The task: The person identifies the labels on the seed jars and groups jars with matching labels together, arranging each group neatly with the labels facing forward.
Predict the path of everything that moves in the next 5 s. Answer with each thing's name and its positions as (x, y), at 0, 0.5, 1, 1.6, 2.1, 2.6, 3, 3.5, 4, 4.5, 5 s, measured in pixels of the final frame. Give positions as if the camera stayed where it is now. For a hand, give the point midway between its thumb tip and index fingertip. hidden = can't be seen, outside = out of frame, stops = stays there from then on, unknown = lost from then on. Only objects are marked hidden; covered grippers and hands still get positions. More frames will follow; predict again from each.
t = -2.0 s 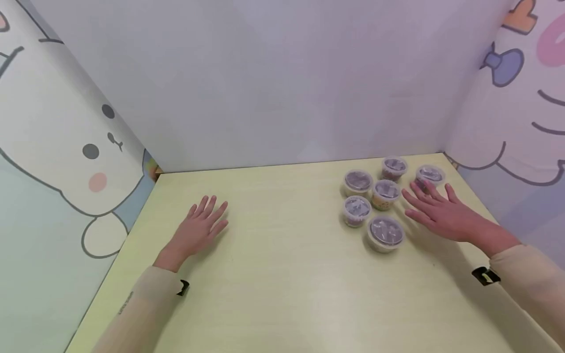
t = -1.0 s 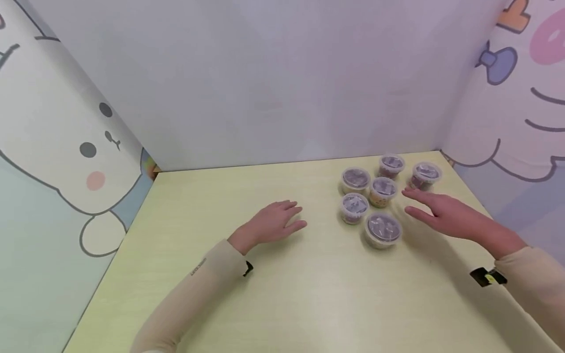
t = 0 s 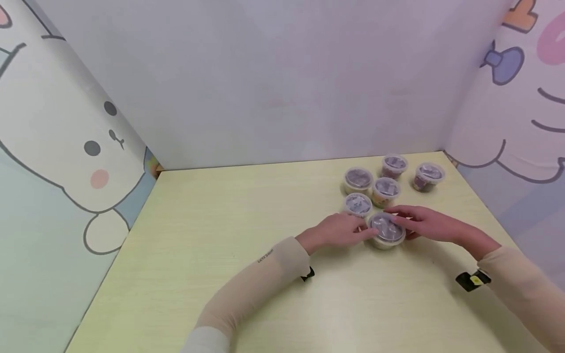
seed jar with yellow label: (386, 231) (386, 231) (386, 230) (379, 233) (353, 214) (317, 197) (311, 192) (307, 189) (302, 189) (298, 194) (294, 193)
left hand: (373, 240) (374, 241) (373, 241) (367, 234) (339, 211) (304, 188) (301, 184) (301, 181) (294, 181) (288, 185) (283, 183)
right hand: (393, 219) (392, 219) (392, 220) (389, 220) (366, 208) (330, 192) (324, 185) (321, 179) (315, 181) (311, 185) (307, 184)

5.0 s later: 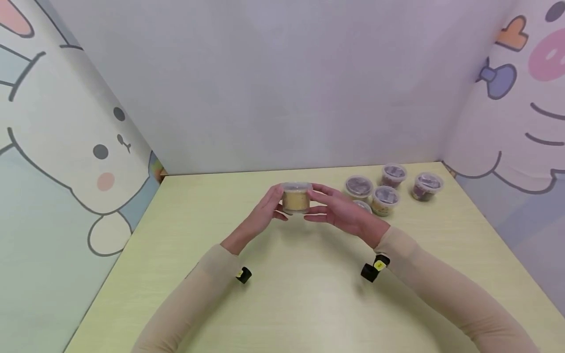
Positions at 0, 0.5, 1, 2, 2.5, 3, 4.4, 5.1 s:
seed jar with yellow label: (296, 198) (292, 199) (291, 201) (292, 199) (291, 201) (289, 201) (247, 212) (244, 214)
left hand: (286, 188) (284, 190) (283, 193) (280, 190) (281, 191) (279, 192) (235, 202) (232, 205)
right hand: (309, 189) (304, 191) (301, 194) (305, 193) (304, 193) (300, 195) (255, 203) (250, 207)

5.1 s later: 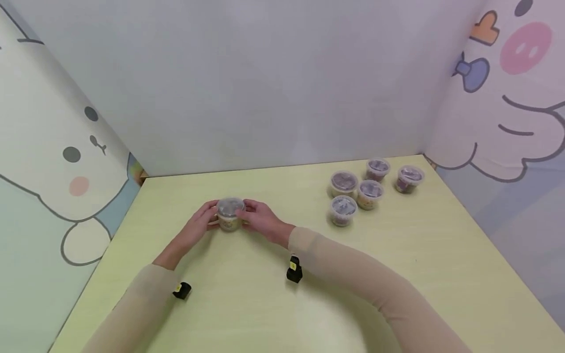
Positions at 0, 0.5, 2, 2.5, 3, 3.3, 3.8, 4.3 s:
left hand: (217, 206) (216, 208) (216, 208) (220, 206) (261, 201) (292, 200) (325, 210) (332, 210)
right hand: (237, 207) (234, 209) (234, 208) (245, 206) (296, 195) (324, 189) (350, 203) (352, 208)

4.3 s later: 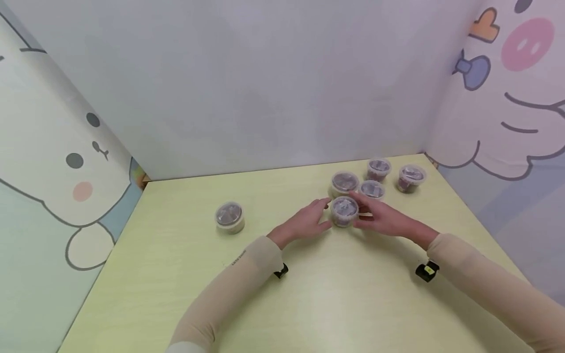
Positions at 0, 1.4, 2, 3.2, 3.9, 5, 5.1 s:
seed jar with purple label: (343, 212) (345, 211) (339, 208) (298, 195) (301, 190) stops
left hand: (333, 211) (337, 213) (330, 209) (289, 194) (292, 189) stops
right hand: (353, 209) (350, 213) (348, 206) (306, 188) (311, 186) stops

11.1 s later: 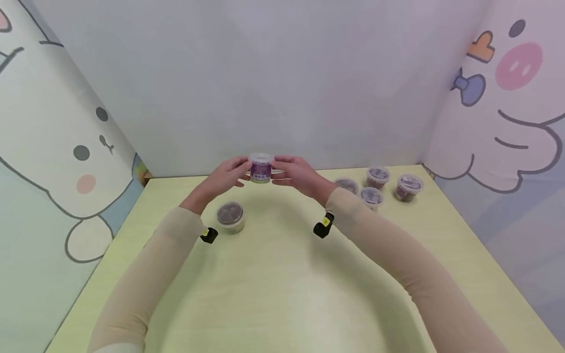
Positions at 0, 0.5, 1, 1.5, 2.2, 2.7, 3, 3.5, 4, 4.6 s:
seed jar with purple label: (260, 168) (244, 173) (241, 179) (240, 181) (240, 185) (240, 184) stops
left hand: (250, 161) (233, 166) (231, 172) (230, 177) (231, 186) (230, 183) unknown
right hand: (270, 160) (252, 166) (247, 173) (245, 178) (247, 184) (247, 185) (249, 185) (249, 184) (253, 185) (284, 194)

